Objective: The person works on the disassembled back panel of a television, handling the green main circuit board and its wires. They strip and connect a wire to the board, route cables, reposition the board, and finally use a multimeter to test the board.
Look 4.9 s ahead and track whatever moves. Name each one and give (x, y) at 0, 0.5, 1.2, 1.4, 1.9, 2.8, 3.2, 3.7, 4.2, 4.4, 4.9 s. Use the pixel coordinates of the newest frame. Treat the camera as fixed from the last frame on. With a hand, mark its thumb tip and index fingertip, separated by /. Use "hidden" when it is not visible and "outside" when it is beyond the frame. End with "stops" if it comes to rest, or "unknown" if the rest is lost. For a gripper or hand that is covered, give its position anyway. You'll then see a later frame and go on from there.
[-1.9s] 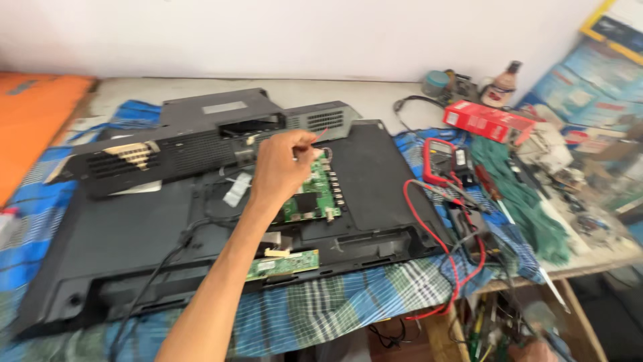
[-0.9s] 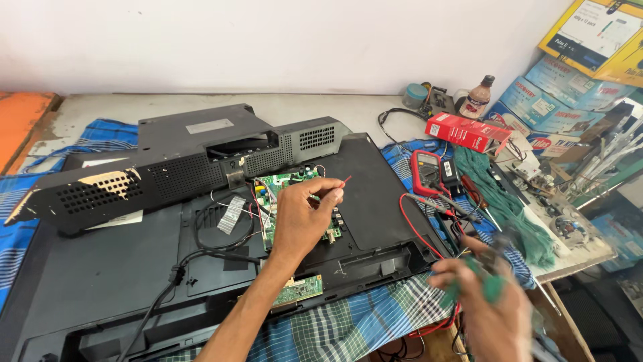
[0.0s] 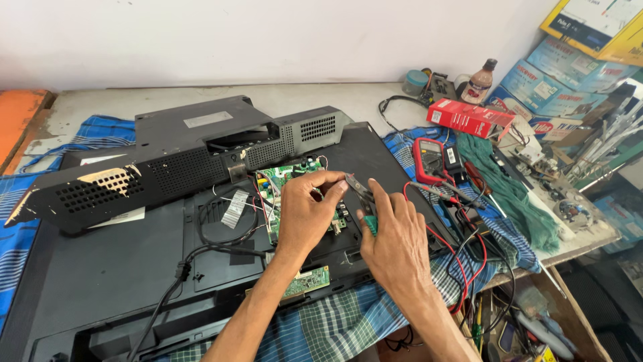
green-handled wire cutter: (367, 204) (366, 207) (376, 216) (381, 218) (399, 227) (459, 221) (408, 222) (381, 217) (376, 212) stops
thin red wire: (346, 177) (348, 179) (355, 185) (357, 186) (361, 194) (344, 166) stops
thin dark wire: hidden hidden hidden hidden hidden (308, 174) (344, 187) (347, 183) (357, 184) stops
left hand: (345, 184)/(347, 178) (347, 187)/(348, 181) (352, 189)/(355, 182) (355, 193)/(359, 186) (358, 197)/(365, 194) (308, 183)/(312, 167) (336, 187)/(349, 172) (346, 187)/(347, 183) (355, 189)/(357, 184) stops
right hand: (362, 217)/(374, 181) (365, 224)/(375, 198) (365, 223)/(374, 210) (369, 224)/(377, 204) (392, 215)/(387, 209) (440, 219)/(444, 206) (394, 226)/(409, 204) (369, 231)/(386, 197) (366, 227)/(381, 194) (368, 227)/(383, 194) (369, 228)/(380, 205)

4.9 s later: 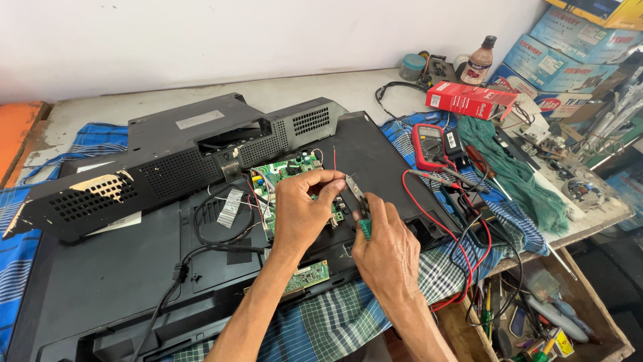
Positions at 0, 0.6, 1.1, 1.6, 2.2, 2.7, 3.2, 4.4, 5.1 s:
green-handled wire cutter: (361, 204) (352, 213) (369, 208) (563, 312) (545, 329) outside stops
thin dark wire: (346, 176) (338, 180) (344, 182) (352, 190) (350, 194) (344, 192) (332, 190) (328, 182) (328, 182)
left hand: (344, 182)/(343, 175) (333, 185)/(337, 178) (339, 186)/(343, 181) (343, 195)/(346, 191) (345, 195)/(346, 194) (341, 194)/(340, 192) (330, 192)/(328, 193) (324, 184)/(324, 186) (325, 184)/(325, 185)
right hand: (360, 221)/(370, 196) (347, 220)/(358, 202) (359, 223)/(382, 185) (548, 309)/(589, 327) (534, 273)/(531, 268) (348, 197)/(349, 186) (340, 187)/(337, 187) (337, 177)/(332, 184) (335, 176)/(333, 186)

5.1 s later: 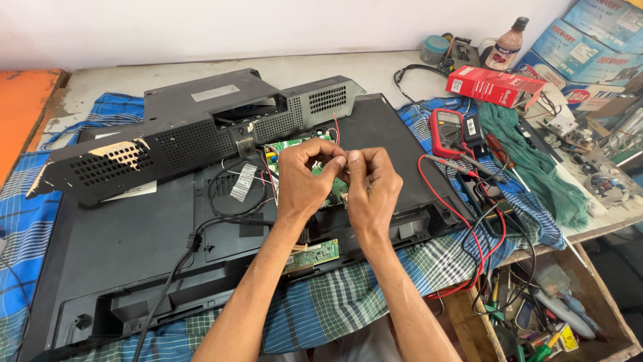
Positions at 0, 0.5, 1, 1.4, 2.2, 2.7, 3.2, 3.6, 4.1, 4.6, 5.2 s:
green-handled wire cutter: (528, 340) (528, 340) hidden hidden (534, 356) (541, 344) (549, 332) (611, 292) (350, 165) (333, 164) (329, 165)
thin red wire: (337, 129) (337, 129) (337, 129) (366, 122) (423, 157) (362, 128) (303, 124) (318, 131) (322, 128) (322, 135) (316, 141)
left hand: (343, 158)/(343, 159) (339, 158)/(343, 157) (341, 156)/(343, 150) (349, 148)/(348, 138) (365, 157)/(366, 152) (343, 148)/(348, 138) (302, 135)/(306, 125) (317, 138)/(320, 133) (324, 142)/(328, 138) (326, 145)/(328, 142) (322, 145)/(325, 142)
right hand: (355, 149)/(351, 160) (373, 144)/(350, 162) (373, 308)/(369, 307) (377, 181)/(376, 165) (518, 334)/(538, 345) (509, 335)/(519, 334) (571, 331)/(571, 322) (595, 274)/(624, 258) (349, 173)/(355, 135) (341, 174)/(341, 136) (340, 176)/(338, 139)

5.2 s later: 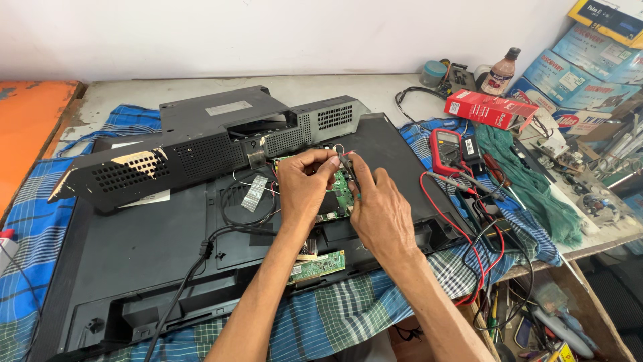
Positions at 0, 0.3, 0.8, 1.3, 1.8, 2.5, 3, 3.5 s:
green-handled wire cutter: (351, 176) (353, 180) (363, 186) (366, 185) (392, 184) (630, 338) hidden hidden
thin red wire: (344, 154) (345, 155) (351, 156) (355, 155) (371, 155) hidden hidden hidden
left hand: (338, 159)/(340, 156) (336, 162)/(337, 153) (338, 164)/(343, 160) (338, 167)/(346, 161) (344, 170)/(351, 164) (407, 167)/(407, 116) (595, 201)/(618, 163) (597, 210)/(613, 176)
right hand: (354, 188)/(354, 154) (346, 189)/(349, 158) (346, 190)/(348, 159) (350, 190)/(351, 161) (362, 189)/(363, 156) (575, 354)/(592, 339) (642, 240)/outside (531, 180)/(552, 125)

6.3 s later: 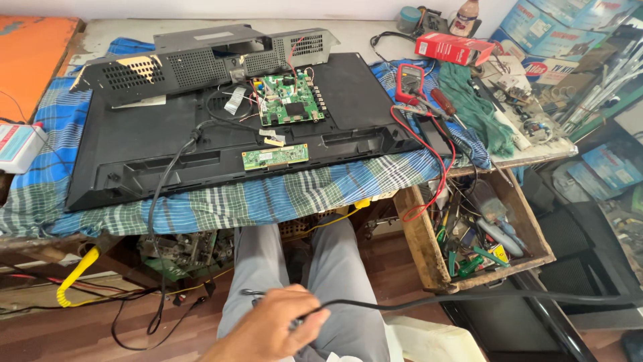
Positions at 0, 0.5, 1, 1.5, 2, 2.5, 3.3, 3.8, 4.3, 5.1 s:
black power adapter with cable: hidden hidden (367, 229) (348, 227) (347, 223) (340, 217) (322, 212) (322, 212) hidden hidden
left hand: (323, 321)/(309, 326) (181, 279)/(184, 296) (222, 307)/(195, 320) (230, 307)/(205, 325) (230, 300)/(207, 318) (235, 289)/(211, 304) (277, 308)/(277, 292) (281, 303)/(291, 277) (282, 106)/(283, 98) (278, 13)/(278, 4)

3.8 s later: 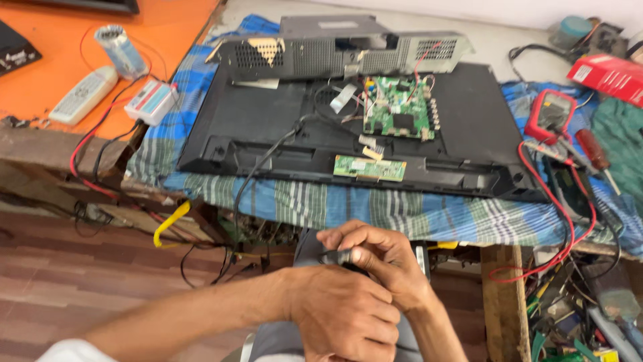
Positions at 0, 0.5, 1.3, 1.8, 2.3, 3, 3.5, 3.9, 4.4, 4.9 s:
thin red wire: (418, 65) (418, 65) (427, 62) (427, 69) (427, 74) (424, 92) stops
left hand: outside/(373, 343) (413, 137)/(415, 126) (431, 18)/(434, 8) (430, 34)/(436, 28) (437, 45)/(440, 39) (440, 53)/(440, 49) (437, 57)/(442, 55) stops
right hand: (352, 248)/(344, 249) (418, 163)/(411, 157) (449, 32)/(451, 18) (449, 37)/(452, 29) (453, 40)/(454, 33) (447, 52)/(448, 44) (442, 58)/(443, 54) stops

